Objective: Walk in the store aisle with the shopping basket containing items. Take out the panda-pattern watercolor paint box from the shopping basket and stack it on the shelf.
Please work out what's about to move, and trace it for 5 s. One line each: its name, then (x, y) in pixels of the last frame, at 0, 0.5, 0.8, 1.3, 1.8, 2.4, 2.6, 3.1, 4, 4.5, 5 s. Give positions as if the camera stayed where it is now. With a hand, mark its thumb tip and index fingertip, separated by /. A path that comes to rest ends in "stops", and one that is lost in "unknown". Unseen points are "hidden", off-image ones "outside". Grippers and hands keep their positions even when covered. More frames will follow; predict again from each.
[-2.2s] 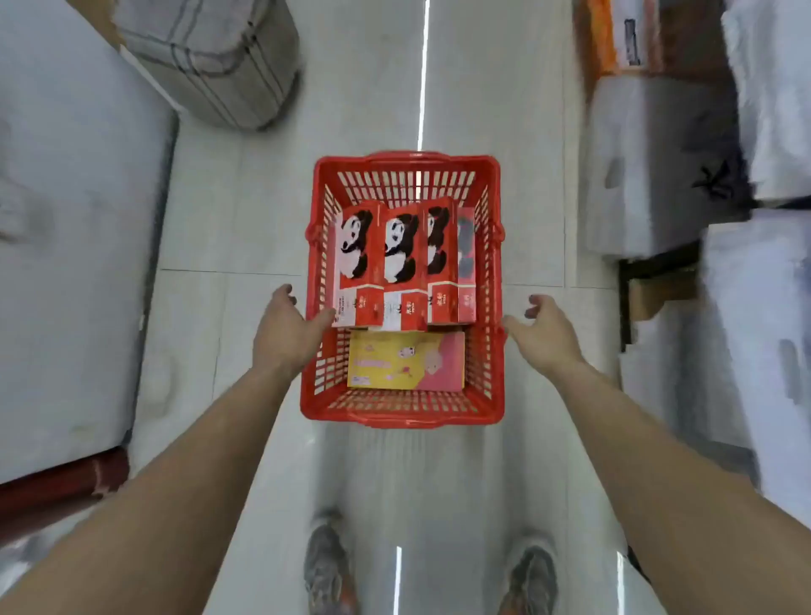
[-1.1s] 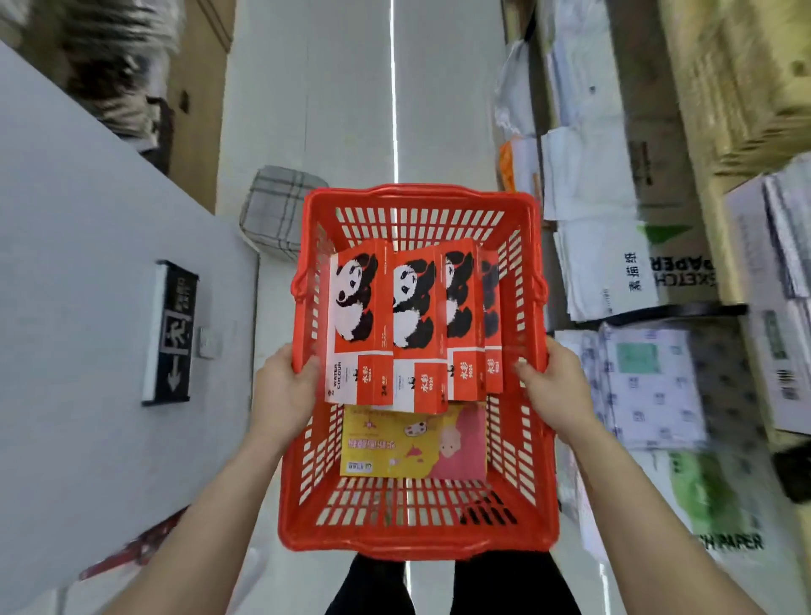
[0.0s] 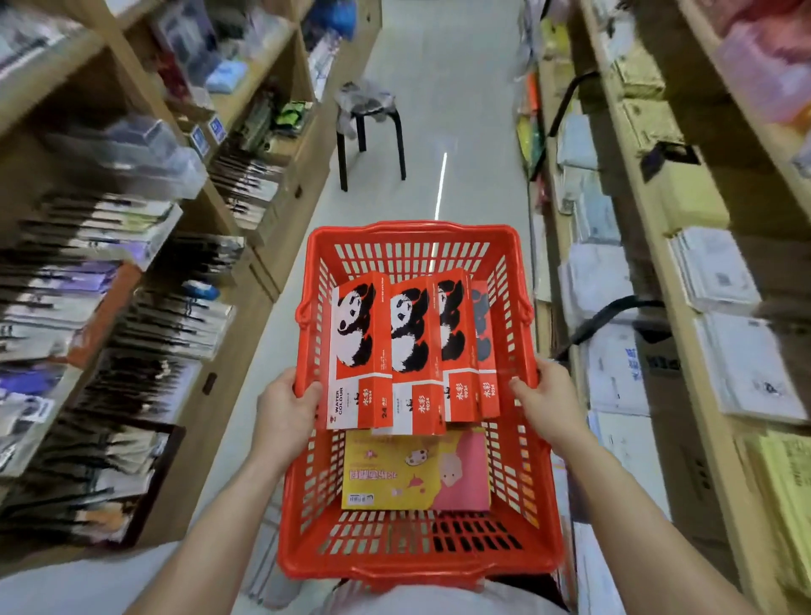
red plastic shopping basket: (418, 399) (427, 175) (419, 105) (396, 46) (374, 50) (363, 72) (363, 67) (364, 73) stops
large panda watercolor boxes: (385, 354) (385, 354) (385, 354) (385, 354) (385, 354) (385, 354) (385, 354) (351, 44) (356, 45) (358, 40) (358, 33)
small panda watercolor boxes: (464, 347) (464, 347) (464, 347) (464, 347) (464, 347) (464, 347) (464, 347) (374, 40) (378, 37) (373, 35) (372, 27)
left hand: (319, 381)/(324, 383) (362, 153)/(365, 155) (366, 83)/(368, 86) (351, 22)/(354, 19) (338, 21)/(340, 24) (329, 49)/(329, 50) (329, 42)/(326, 43) (354, 44)/(340, 48) (356, 48)/(338, 53) (358, 40)/(350, 41) (355, 30)/(355, 39)
right hand: (512, 376)/(504, 361) (486, 147)/(482, 139) (467, 77)/(463, 66) (434, 23)/(428, 20) (402, 27)/(401, 28) (389, 48)/(387, 47) (387, 38)/(393, 42) (361, 33)/(378, 48) (365, 39)/(378, 41) (358, 29)/(375, 47) (362, 22)/(370, 35)

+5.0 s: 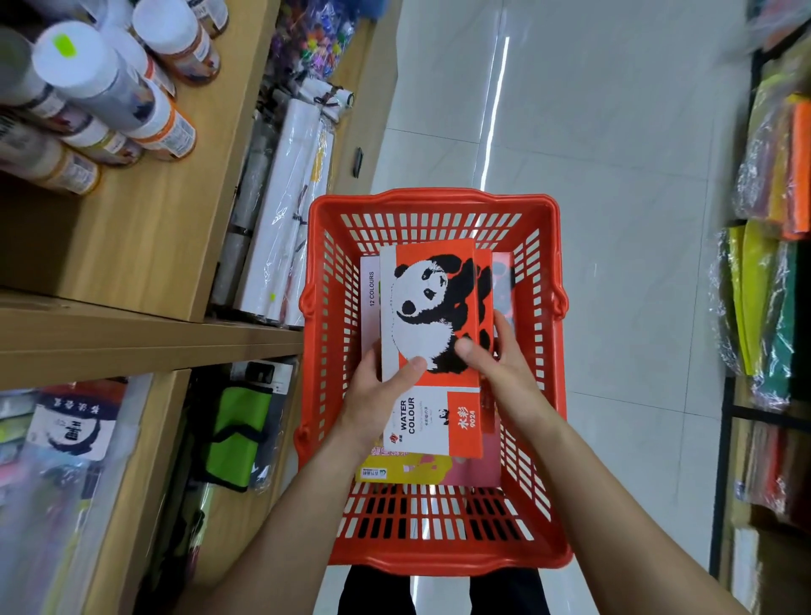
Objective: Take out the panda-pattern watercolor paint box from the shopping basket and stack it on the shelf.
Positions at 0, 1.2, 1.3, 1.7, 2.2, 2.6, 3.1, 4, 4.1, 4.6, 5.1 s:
large panda watercolor boxes: (431, 349) (309, 398) (308, 398) (308, 396) (316, 396) (319, 396) (275, 547) hidden hidden hidden hidden
small panda watercolor boxes: (487, 320) (454, 355) (453, 356) (452, 369) (465, 344) (456, 349) (520, 409) hidden hidden hidden hidden
left hand: (424, 364)/(416, 340) (300, 418)/(268, 375) (299, 421)/(272, 377) (295, 421)/(274, 377) (303, 417)/(281, 375) (308, 415)/(280, 374) (276, 581)/(216, 474) unknown
right hand: (455, 338)/(469, 308) (429, 365)/(507, 352) (425, 374)/(507, 363) (438, 387)/(481, 383) (463, 355)/(476, 368) (445, 369)/(495, 356) (529, 472)/(589, 365) unknown

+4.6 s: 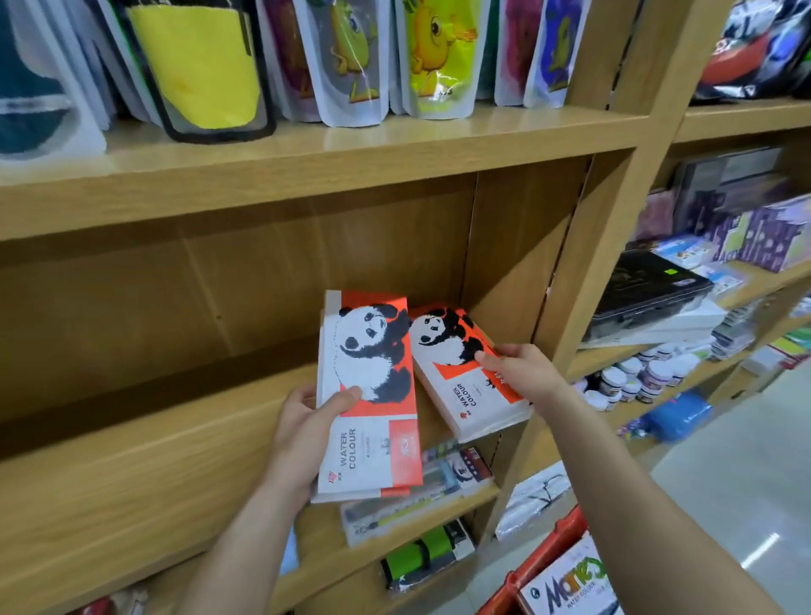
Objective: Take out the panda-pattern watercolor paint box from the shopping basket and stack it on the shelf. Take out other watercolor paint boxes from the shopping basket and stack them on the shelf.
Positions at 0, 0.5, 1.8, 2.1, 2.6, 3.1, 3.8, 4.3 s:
large panda watercolor boxes: (369, 394) (432, 340) (471, 305) (457, 294) stops
small panda watercolor boxes: (465, 368) (499, 384) (483, 364) (469, 348) (468, 344) (478, 345) stops
left hand: (360, 397)/(336, 393) (433, 321)/(436, 335) (488, 351)/(451, 323) (488, 366)/(440, 308) (480, 371)/(433, 307) (547, 556)/(548, 528) (542, 563)/(555, 537) (539, 564)/(549, 535)
right hand: (475, 356)/(480, 361) (531, 363)/(519, 346) (490, 410)/(510, 371) (488, 397)/(497, 359) (501, 361)/(517, 323) (648, 590)/(658, 577) (562, 604)/(577, 612) (565, 586)/(581, 604)

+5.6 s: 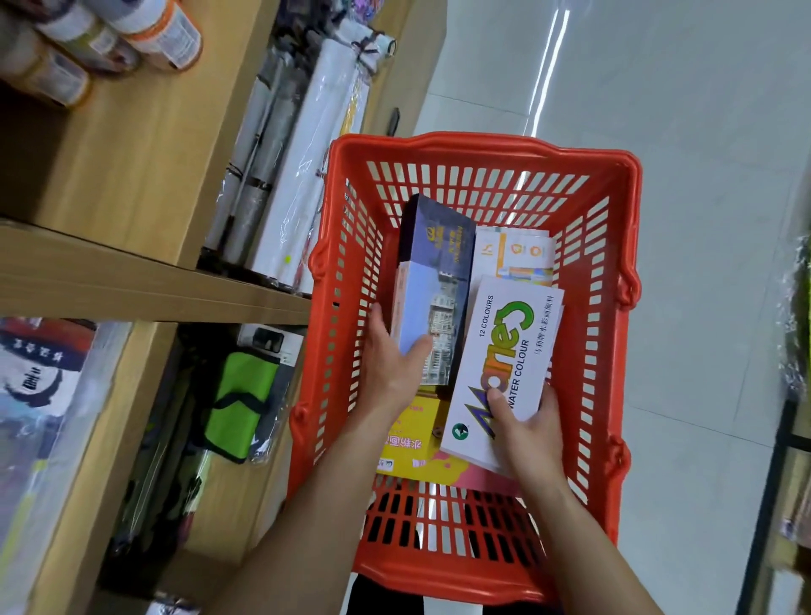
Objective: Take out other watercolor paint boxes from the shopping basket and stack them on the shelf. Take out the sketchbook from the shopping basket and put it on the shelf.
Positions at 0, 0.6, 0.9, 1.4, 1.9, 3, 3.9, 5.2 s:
white Marie's watercolor boxes: (503, 374) (521, 366) (586, 379) hidden hidden hidden hidden hidden
blue building-print paint boxes: (432, 298) (420, 280) (342, 314) hidden hidden hidden hidden hidden
left hand: (426, 334)/(387, 308) (407, 346)/(354, 287) (286, 579)/(234, 520) unknown
right hand: (492, 391)/(511, 374) (509, 392)/(534, 364) (572, 441)/(599, 380) unknown

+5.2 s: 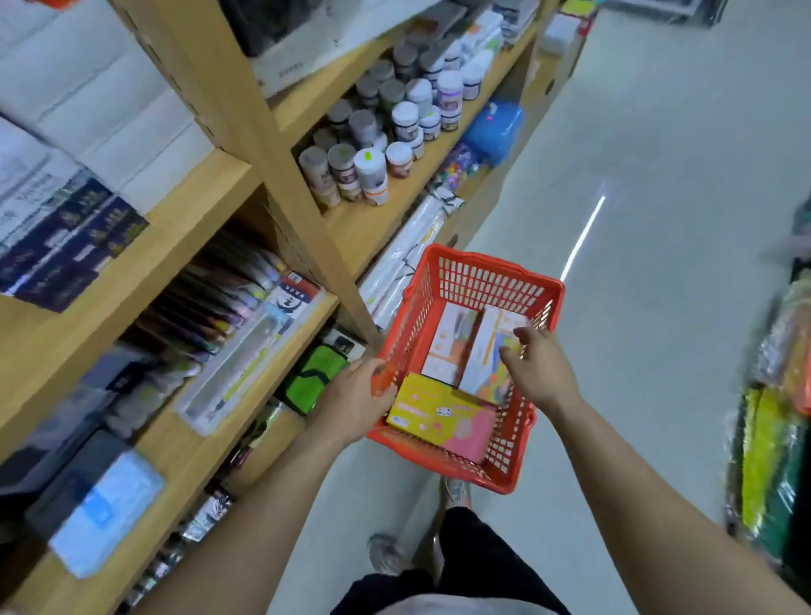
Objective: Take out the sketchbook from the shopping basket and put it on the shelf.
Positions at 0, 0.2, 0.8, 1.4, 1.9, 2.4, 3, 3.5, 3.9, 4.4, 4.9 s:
narrow white boxes with colorful art: (493, 355) (493, 355) (496, 353) (486, 340) (415, 321) (406, 308) (405, 308) (138, 502) outside outside outside
square sketchbook with orange and teal art: (451, 342) (451, 342) (451, 342) (451, 342) (470, 352) (462, 355) (488, 343) (400, 319) (280, 358) (228, 311) (276, 315)
left hand: (394, 386)/(386, 364) (431, 378)/(421, 357) (490, 372)/(470, 351) (478, 361)/(464, 332) (392, 350)/(381, 315) (386, 341)/(378, 311) (391, 348)/(377, 312) (195, 498)/(139, 438) outside outside outside
right hand: (505, 352)/(515, 337) (520, 377)/(534, 367) (519, 390)/(545, 369) (524, 392)/(559, 378) (475, 365)/(493, 363) (462, 351)/(485, 366) (501, 344)/(513, 339) (419, 354)/(420, 341) (230, 479)/(245, 458) (127, 416)/(174, 383) (223, 390)/(228, 376)

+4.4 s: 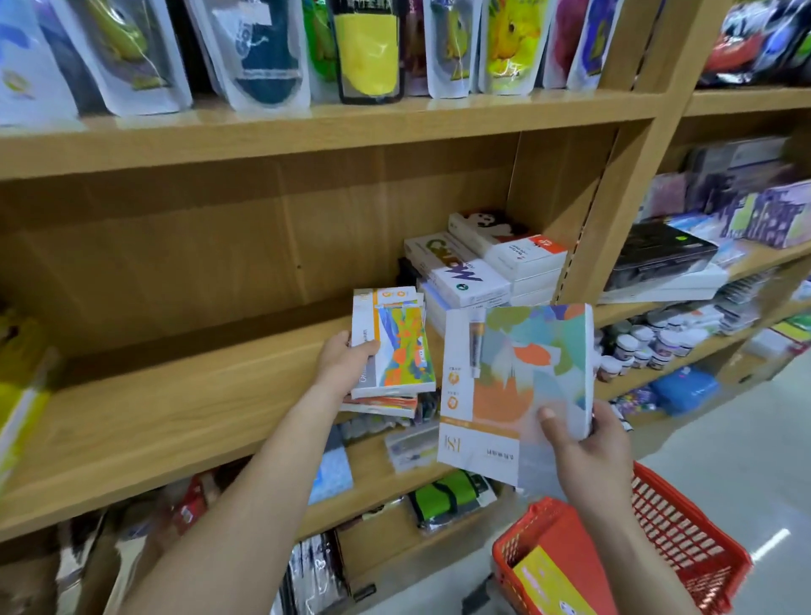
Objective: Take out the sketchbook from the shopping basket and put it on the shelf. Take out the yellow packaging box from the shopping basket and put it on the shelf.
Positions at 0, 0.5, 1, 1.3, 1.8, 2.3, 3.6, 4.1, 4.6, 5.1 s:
narrow white boxes with colorful art: (390, 346) (403, 321) (373, 313) (373, 313) (373, 313) (373, 313) hidden hidden hidden hidden
square sketchbook with orange and teal art: (516, 396) (534, 412) (380, 415) (229, 401) (157, 388) (125, 385) hidden hidden hidden hidden
yellow and pink boxes: (554, 583) (554, 583) (554, 583) hidden hidden hidden (560, 603) (558, 610) (557, 612) (563, 592)
left hand: (378, 342)/(372, 343) (417, 362)/(373, 313) (263, 440)/(254, 404) (165, 512)/(157, 468) (120, 462)/(113, 432) (100, 456)/(83, 435) (534, 537)/(526, 503) (518, 532)/(532, 505) (522, 527)/(533, 505) (522, 524)/(534, 502)
right hand: (546, 410)/(555, 410) (565, 428)/(570, 423) (412, 427)/(418, 422) (253, 397)/(249, 393) (165, 440)/(201, 376) (130, 437)/(174, 374) (562, 598)/(583, 596) (554, 594)/(575, 594) (552, 593)/(576, 594) (561, 589)/(578, 579)

